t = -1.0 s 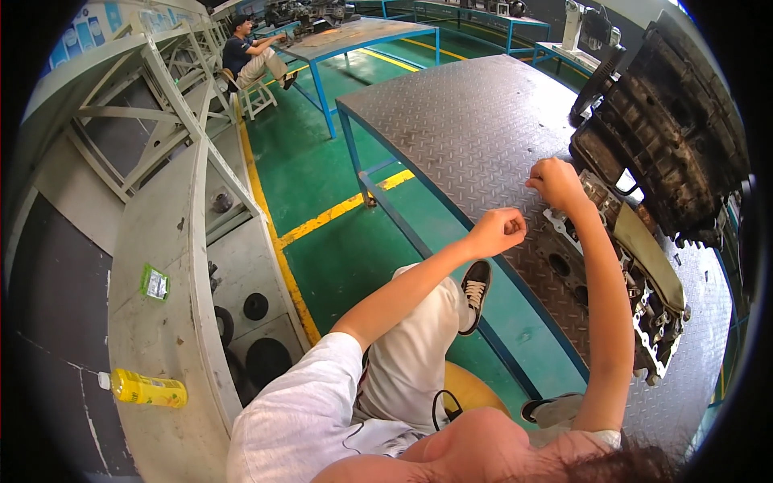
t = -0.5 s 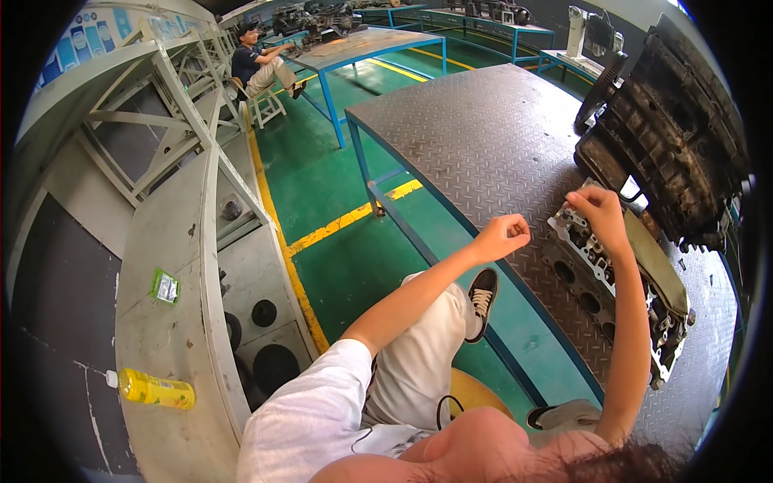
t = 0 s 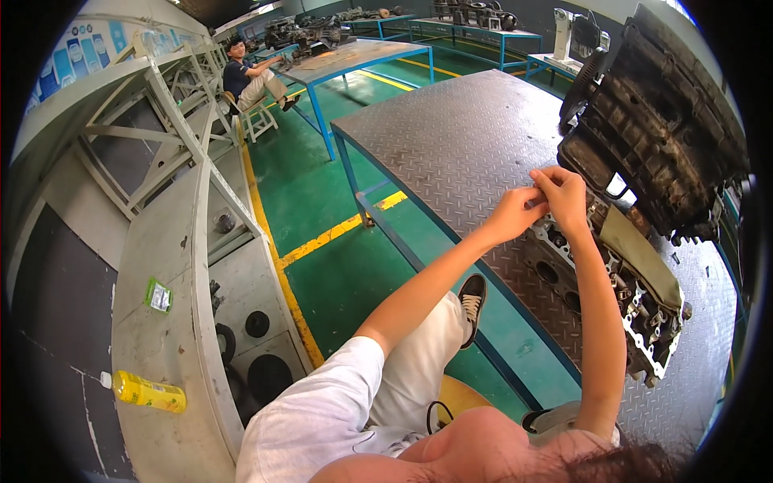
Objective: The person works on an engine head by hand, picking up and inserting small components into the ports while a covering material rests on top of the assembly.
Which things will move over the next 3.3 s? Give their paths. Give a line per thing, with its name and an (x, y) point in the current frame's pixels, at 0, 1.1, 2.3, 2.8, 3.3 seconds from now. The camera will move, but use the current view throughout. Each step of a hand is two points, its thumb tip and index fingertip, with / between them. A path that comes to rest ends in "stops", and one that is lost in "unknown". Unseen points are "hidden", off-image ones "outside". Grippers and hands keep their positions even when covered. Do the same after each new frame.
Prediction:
small metal engine component: (535, 184) hidden (527, 163) (535, 156) hidden
left hand: (550, 209)/(548, 201) (539, 167)/(533, 174) (528, 165)/(524, 179) (536, 154)/(532, 169) unknown
right hand: (535, 172)/(537, 182) (538, 215)/(555, 200) (553, 222)/(558, 228) (540, 226)/(552, 239) (558, 220)/(561, 225)

